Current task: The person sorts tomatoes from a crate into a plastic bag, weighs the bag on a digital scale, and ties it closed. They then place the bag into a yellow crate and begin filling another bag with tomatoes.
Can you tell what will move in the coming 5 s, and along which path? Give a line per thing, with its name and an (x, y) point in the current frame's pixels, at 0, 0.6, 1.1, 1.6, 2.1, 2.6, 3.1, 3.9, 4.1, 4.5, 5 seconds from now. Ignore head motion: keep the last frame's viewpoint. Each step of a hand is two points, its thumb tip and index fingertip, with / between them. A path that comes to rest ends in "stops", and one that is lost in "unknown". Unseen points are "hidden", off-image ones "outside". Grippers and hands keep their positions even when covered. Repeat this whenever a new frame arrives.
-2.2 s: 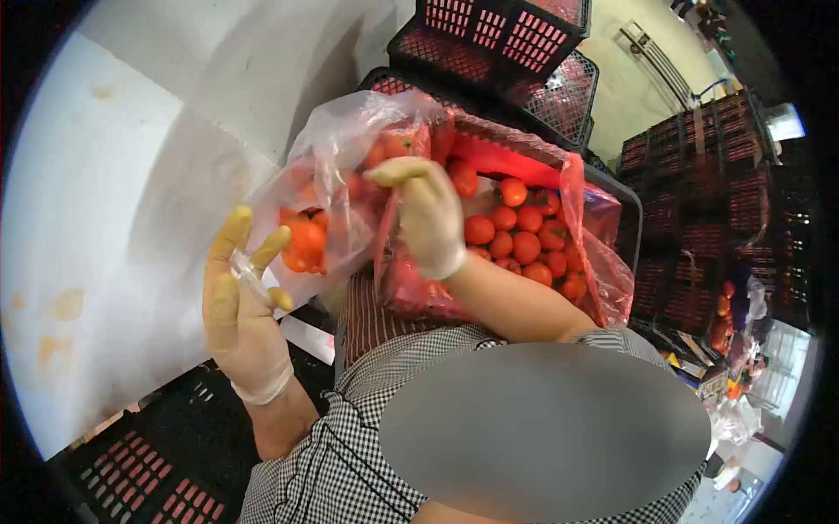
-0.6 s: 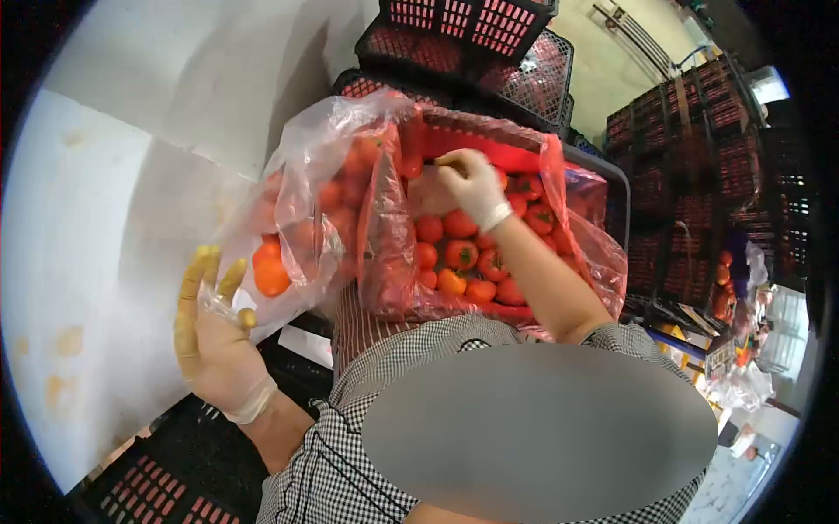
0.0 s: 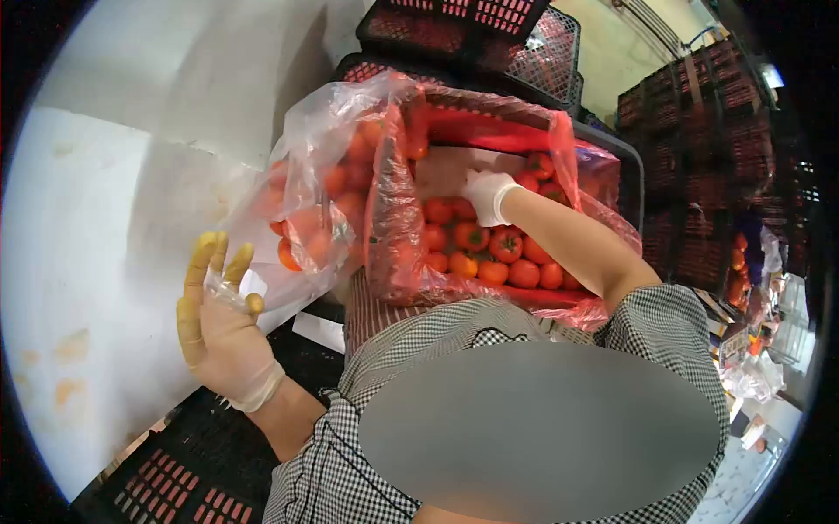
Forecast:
clear plastic bag of tomatoes: (323, 194) (294, 207) (296, 201) (312, 196) (301, 199) (244, 215) (275, 199) (308, 208) (290, 210) (253, 222) (277, 178)
handful of red tomatoes: (418, 148) hidden hidden (435, 165) (447, 186) (313, 194) hidden hidden hidden hidden hidden
handful of red tomatoes: hidden hidden hidden hidden hidden hidden (457, 232) (433, 232) (438, 227) (331, 255) hidden
left hand: (177, 298)/(207, 242) (175, 306)/(203, 248) (171, 306)/(200, 252) (172, 304)/(201, 252) (170, 297)/(198, 247) (160, 297)/(200, 240) (153, 277)/(200, 216) (167, 317)/(194, 261) (166, 317)/(189, 266) (164, 338)/(182, 251) (69, 349)/(132, 161)
right hand: (490, 207)/(476, 192) (444, 154)/(413, 167) (424, 135)/(419, 132) (435, 183)/(428, 153) (460, 207)/(436, 174) (344, 210)/(310, 156) (460, 225)/(449, 206) (435, 254)/(429, 221) (442, 243)/(440, 211) (324, 226)/(313, 225) (335, 98)/(344, 84)

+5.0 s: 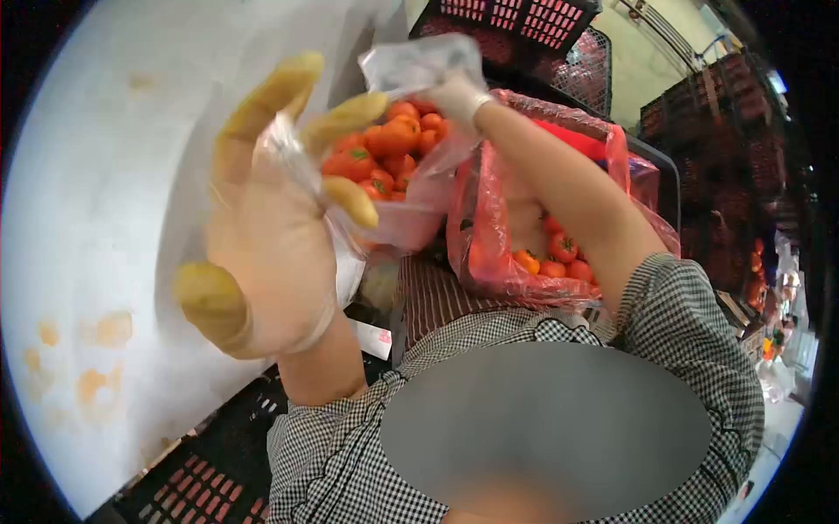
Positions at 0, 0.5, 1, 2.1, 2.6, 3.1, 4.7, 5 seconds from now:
clear plastic bag of tomatoes: (387, 157) (460, 167) (424, 181) (426, 176) (381, 179) (358, 178) (716, 489) (707, 481)
left hand: (182, 293)/(283, 84) (232, 267)/(296, 141) (231, 301)/(280, 186) (229, 277)/(280, 185) (229, 284)/(283, 188) (209, 285)/(255, 231) unknown
right hand: (414, 94)/(419, 82) (555, 193)/(560, 179) (551, 195)/(566, 169) (490, 232)/(481, 209) (441, 187)/(450, 122) (425, 70)/(427, 64) unknown

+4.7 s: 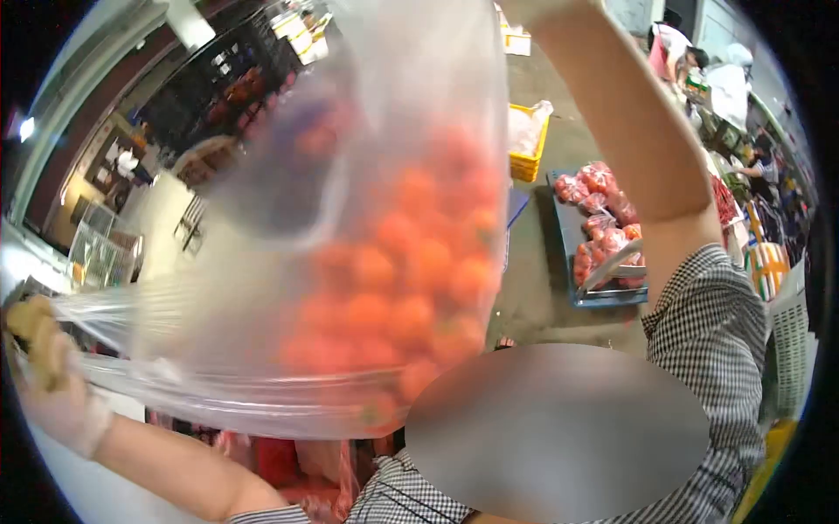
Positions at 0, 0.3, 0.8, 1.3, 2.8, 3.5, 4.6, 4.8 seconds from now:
clear plastic bag of tomatoes: (387, 275) (486, 166) (463, 92) (473, 101) (481, 140) (482, 132) (481, 109) (471, 101)
left hand: (18, 316)/(35, 287) (259, 132)/(287, 142) (406, 56)/(413, 73) (455, 99)/(456, 102) (443, 132)/(426, 127) (480, 138)/(478, 141) (502, 105)/(499, 105) (505, 98)/(502, 97)
right hand: outside (612, 80)/(611, 80) (562, 101)/(551, 104) (504, 102)/(502, 110) (530, 141)/(535, 147) (496, 141)/(491, 139) (493, 186)/(498, 186) (499, 176)/(502, 179)

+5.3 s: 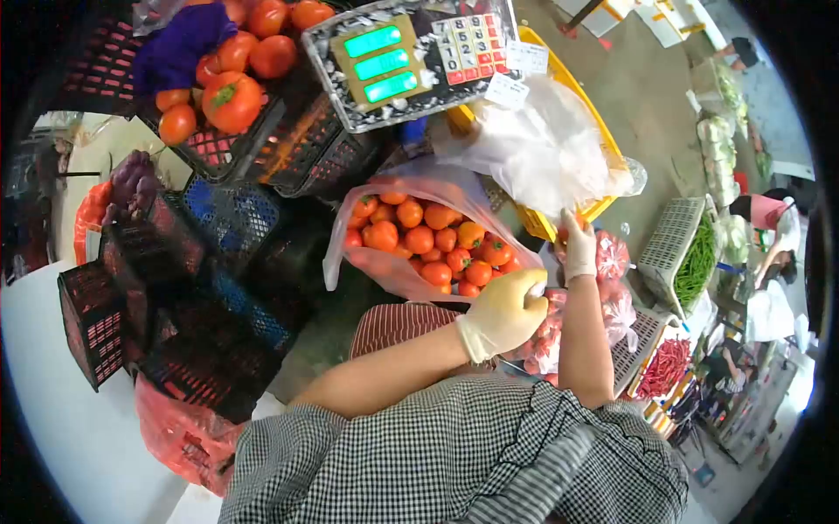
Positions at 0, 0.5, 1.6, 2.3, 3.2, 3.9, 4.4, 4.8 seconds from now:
clear plastic bag of tomatoes: (426, 236) (427, 242) (497, 181) (450, 213) (422, 257) (467, 263) (438, 259) (444, 249)
small red tomato: (564, 236) (475, 245) hidden hidden hidden hidden hidden hidden
left hand: (541, 298)/(543, 277) (544, 316)/(547, 288) (538, 284)/(535, 247) (557, 285)/(561, 251) (337, 253)/(345, 255) (404, 188)/(417, 190) (388, 202)/(391, 191) (363, 229)/(340, 201)
right hand: (563, 209)/(562, 213) (486, 203)/(478, 205) (477, 134)/(478, 136) (544, 272)/(529, 258) (564, 276)/(556, 272) (579, 306)/(572, 307) (561, 300)/(558, 290) (549, 302)/(555, 286)

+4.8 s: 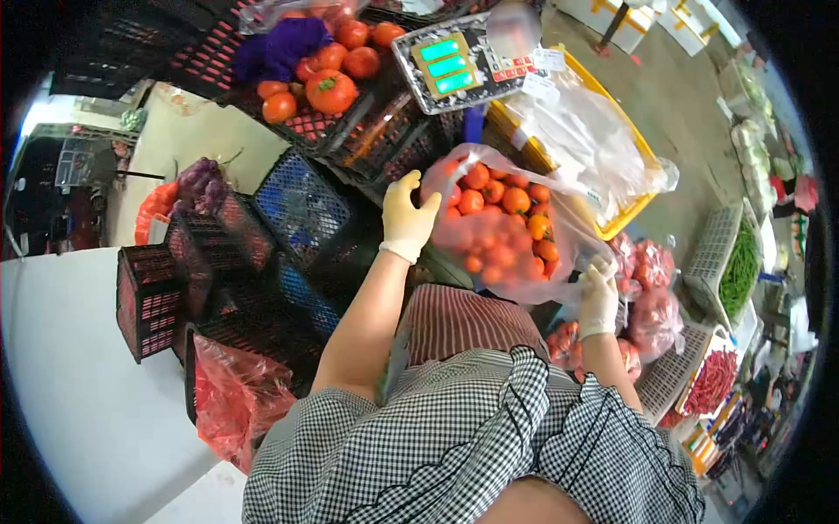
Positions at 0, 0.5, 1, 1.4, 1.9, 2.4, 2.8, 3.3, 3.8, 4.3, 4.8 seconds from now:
clear plastic bag of tomatoes: (498, 223) (492, 222) (502, 226) (503, 226) (485, 221) (483, 217) (485, 208) (476, 208) (478, 208) (485, 212) (502, 217)
large tomato with green stem: (330, 92) (332, 85) (394, 161) (406, 180) (528, 227) hidden hidden hidden hidden hidden hidden
orange-red tomato with green stem: (353, 34) (353, 34) (353, 34) (353, 34) (353, 34) (353, 34) (353, 34) (354, 31) (340, 21) (383, 106) (521, 225)
left hand: (431, 195)/(413, 172) (356, 90)/(305, 70) (341, 149)/(425, 128) (349, 160)/(434, 150) (537, 239)/(521, 206) (354, 74)/(352, 65) (382, 64)/(369, 32) (361, 32)/(347, 17) (333, 18)/(330, 13) (336, 87)/(403, 74) (525, 206)/(536, 209)
right hand: (592, 267)/(596, 256) (584, 271)/(584, 264) (581, 281)/(581, 273) (585, 274)/(578, 267) (575, 282)/(567, 275) (574, 274)/(564, 265) (571, 275)/(564, 266) (571, 280)/(564, 267) (566, 274)/(562, 265) (570, 276)/(563, 265) (572, 285)/(570, 271)

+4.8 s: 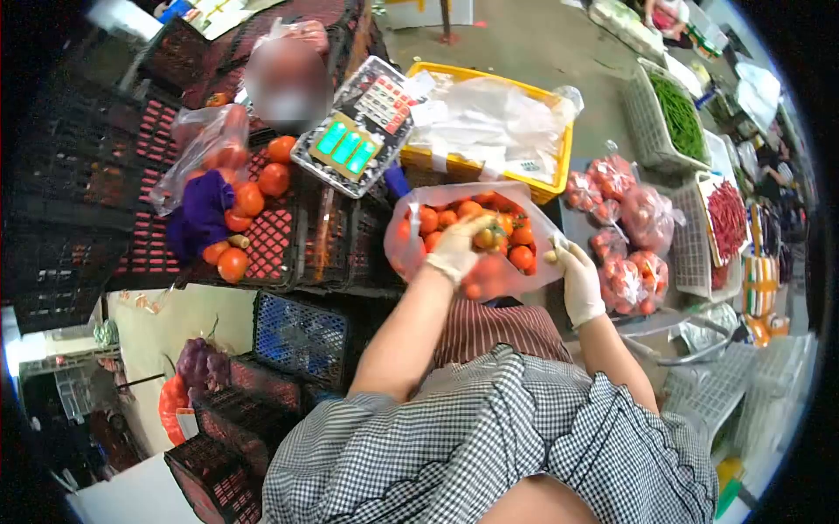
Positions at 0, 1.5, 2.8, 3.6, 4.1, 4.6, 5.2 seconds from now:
clear plastic bag of tomatoes: (469, 240) (455, 249) (463, 244) (482, 226) (484, 222) (476, 231) (469, 238)
pair of red tomatoes: (227, 261) (233, 256) (186, 282) (483, 252) (471, 246) hidden hidden
purple cloth: (199, 214) (199, 214) (222, 238) (222, 246) stops
left hand: (481, 218)/(491, 213) (220, 237)/(206, 246) (164, 301)/(170, 252) (470, 234)/(487, 234) (470, 226)/(466, 236) (429, 245)/(413, 240) (406, 260)/(404, 268)
right hand: (561, 250)/(552, 241) (558, 243)/(549, 239) (554, 242)/(546, 240) (561, 245)/(548, 250) (569, 253)/(556, 252) (563, 235)/(548, 231) (550, 236)/(548, 225)

